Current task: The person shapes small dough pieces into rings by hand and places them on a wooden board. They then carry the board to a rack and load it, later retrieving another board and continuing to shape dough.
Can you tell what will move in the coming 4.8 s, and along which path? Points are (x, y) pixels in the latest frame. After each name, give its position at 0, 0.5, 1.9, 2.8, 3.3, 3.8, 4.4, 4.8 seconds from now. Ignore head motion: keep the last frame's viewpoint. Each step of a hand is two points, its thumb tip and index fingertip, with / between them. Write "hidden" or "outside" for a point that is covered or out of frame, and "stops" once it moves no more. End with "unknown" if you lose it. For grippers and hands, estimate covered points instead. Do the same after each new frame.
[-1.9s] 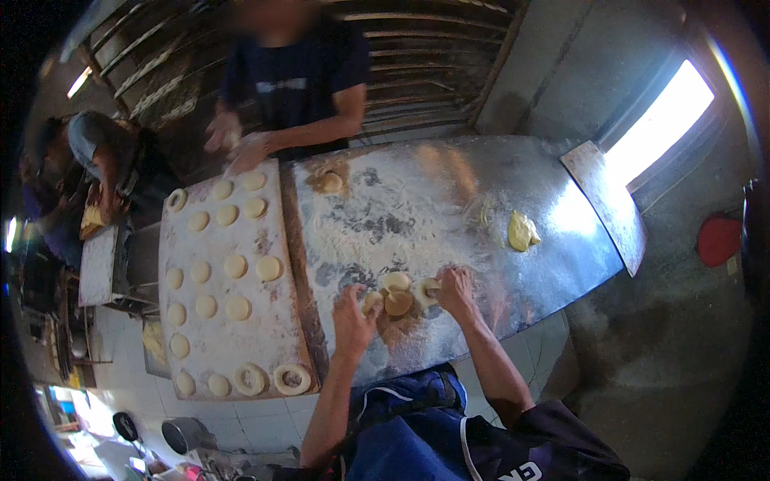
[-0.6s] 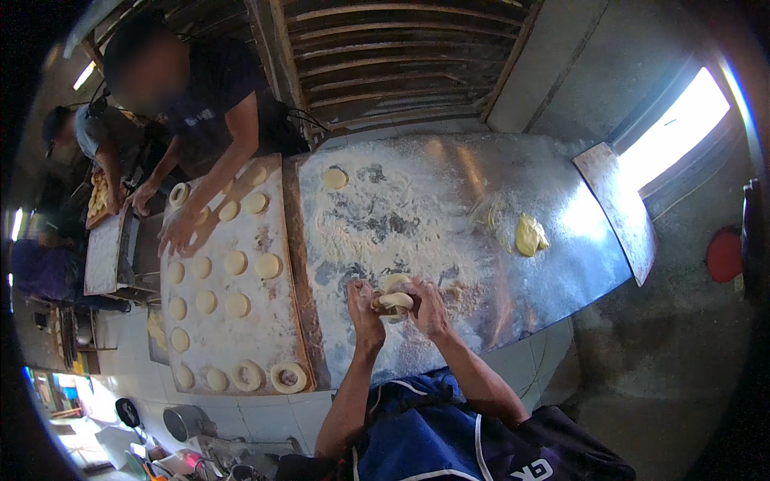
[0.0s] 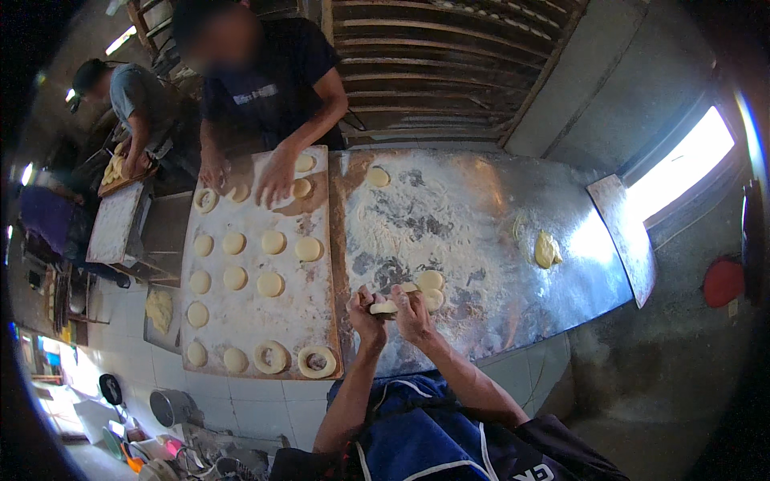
pale dough piece: (384, 308) (365, 313) (316, 314) stops
pale dough piece: (408, 289) (408, 289) hidden (422, 299) (450, 306) (446, 296) (436, 309) (383, 323)
left hand: (361, 289)/(372, 299) (344, 298)/(353, 309) (304, 307)/(296, 302) (425, 300)/(424, 293) (453, 309)/(442, 289) (448, 285)/(441, 285) (420, 294)/(425, 303) (352, 310)/(363, 316)
right hand: (389, 295)/(391, 307) (371, 303)/(377, 310) (402, 297)/(405, 281) (430, 307)/(436, 290) (461, 306)/(446, 284) (458, 281)/(449, 305) (439, 295)/(437, 311) (385, 314)/(386, 314)

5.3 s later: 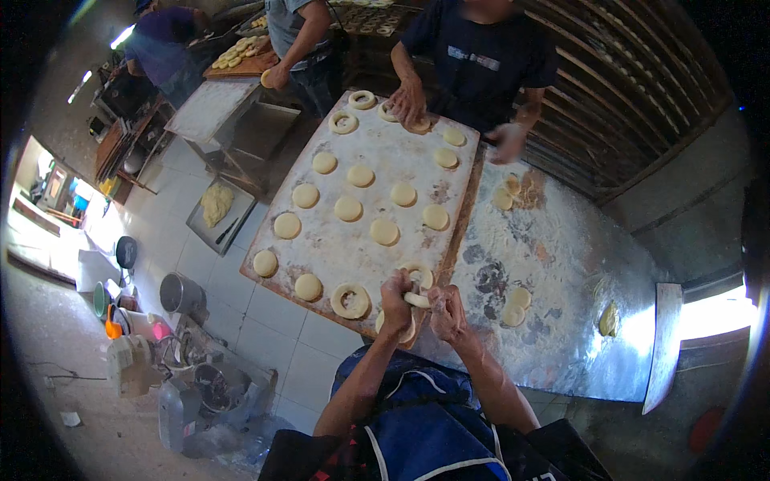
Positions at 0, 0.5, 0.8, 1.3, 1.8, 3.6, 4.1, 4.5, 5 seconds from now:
pale dough piece: (417, 299) (375, 262) stops
pale dough piece: (384, 231) (384, 231) (384, 231) (399, 234) (532, 352) stops
pale dough piece: (308, 286) (308, 286) (308, 286) (314, 295) (507, 339) (509, 324) (471, 313) (414, 309) (362, 307)
left hand: (396, 270)/(410, 283) (356, 242)/(353, 245) (365, 257)/(357, 249) (317, 302)/(312, 286) (500, 343)/(506, 329) (501, 306)/(501, 311) (464, 287)/(463, 301) (389, 286)/(406, 296) (351, 283)/(357, 293)
right hand: (429, 294)/(423, 302) (385, 259)/(404, 236) (389, 238)/(391, 219) (406, 240)/(415, 234) (532, 354)/(543, 347) (527, 310)/(511, 328) (480, 301)/(470, 312) (432, 292)/(422, 314) (360, 304)/(369, 299)

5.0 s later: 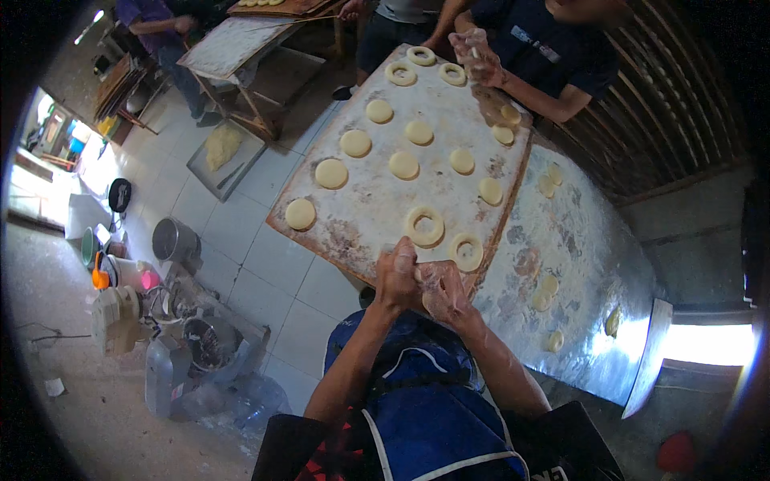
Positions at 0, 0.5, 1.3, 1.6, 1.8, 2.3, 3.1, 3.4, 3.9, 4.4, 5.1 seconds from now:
pale dough piece: (420, 277) (360, 241) stops
pale dough piece: (404, 165) (404, 165) (392, 182) (535, 283) (565, 303) (569, 307) (567, 314) (555, 306) (524, 292) (494, 279) (386, 192)
pale dough piece: (300, 214) (300, 214) (298, 215) (376, 235) (516, 285) (526, 289) stops
left hand: (409, 249)/(408, 260) (326, 230)/(336, 239) (301, 216)/(289, 204) (390, 237)/(376, 219) (516, 285)/(516, 264) (569, 310)/(563, 302) (565, 294)/(559, 294) (553, 284)/(546, 293) (520, 263)/(515, 282) (486, 249)/(484, 263) (356, 182)/(360, 198)
right hand: (425, 274)/(429, 269) (365, 254)/(378, 231) (397, 190)/(399, 171) (524, 290)/(534, 280) (562, 305)/(569, 299) (562, 313)/(571, 305) (578, 298)/(555, 308) (567, 292)/(544, 305) (534, 284)/(519, 295) (507, 269)/(497, 281) (391, 205)/(401, 189)

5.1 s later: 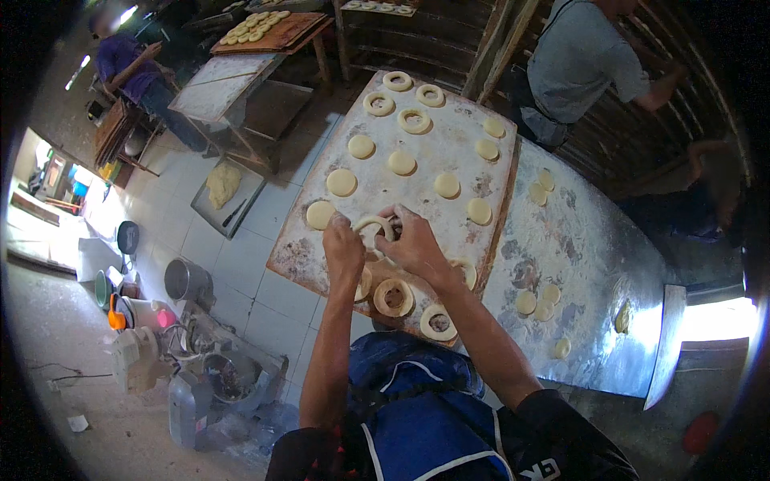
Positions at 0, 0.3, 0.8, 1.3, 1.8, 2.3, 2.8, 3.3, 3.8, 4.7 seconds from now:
pale dough piece: (320, 215) (320, 215) (341, 227) (538, 342) (552, 333) (559, 333) (543, 327) (526, 303) (513, 307) (400, 306)
left hand: (345, 222)/(351, 236) (362, 230)/(353, 226) (359, 226)/(344, 209) (535, 331)/(529, 326) (548, 334)/(542, 327) (555, 331)/(549, 325) (543, 323)/(542, 312) (519, 295)/(516, 302) (504, 285)/(503, 300) (378, 291)/(384, 297)
right hand: (379, 242)/(388, 224) (400, 269)/(409, 237) (487, 312)/(491, 297) (535, 345)/(542, 331) (549, 341)/(555, 334) (558, 340)/(569, 318) (548, 319)/(535, 320) (527, 304)/(517, 309) (517, 306)/(515, 299) (402, 304)/(401, 302)

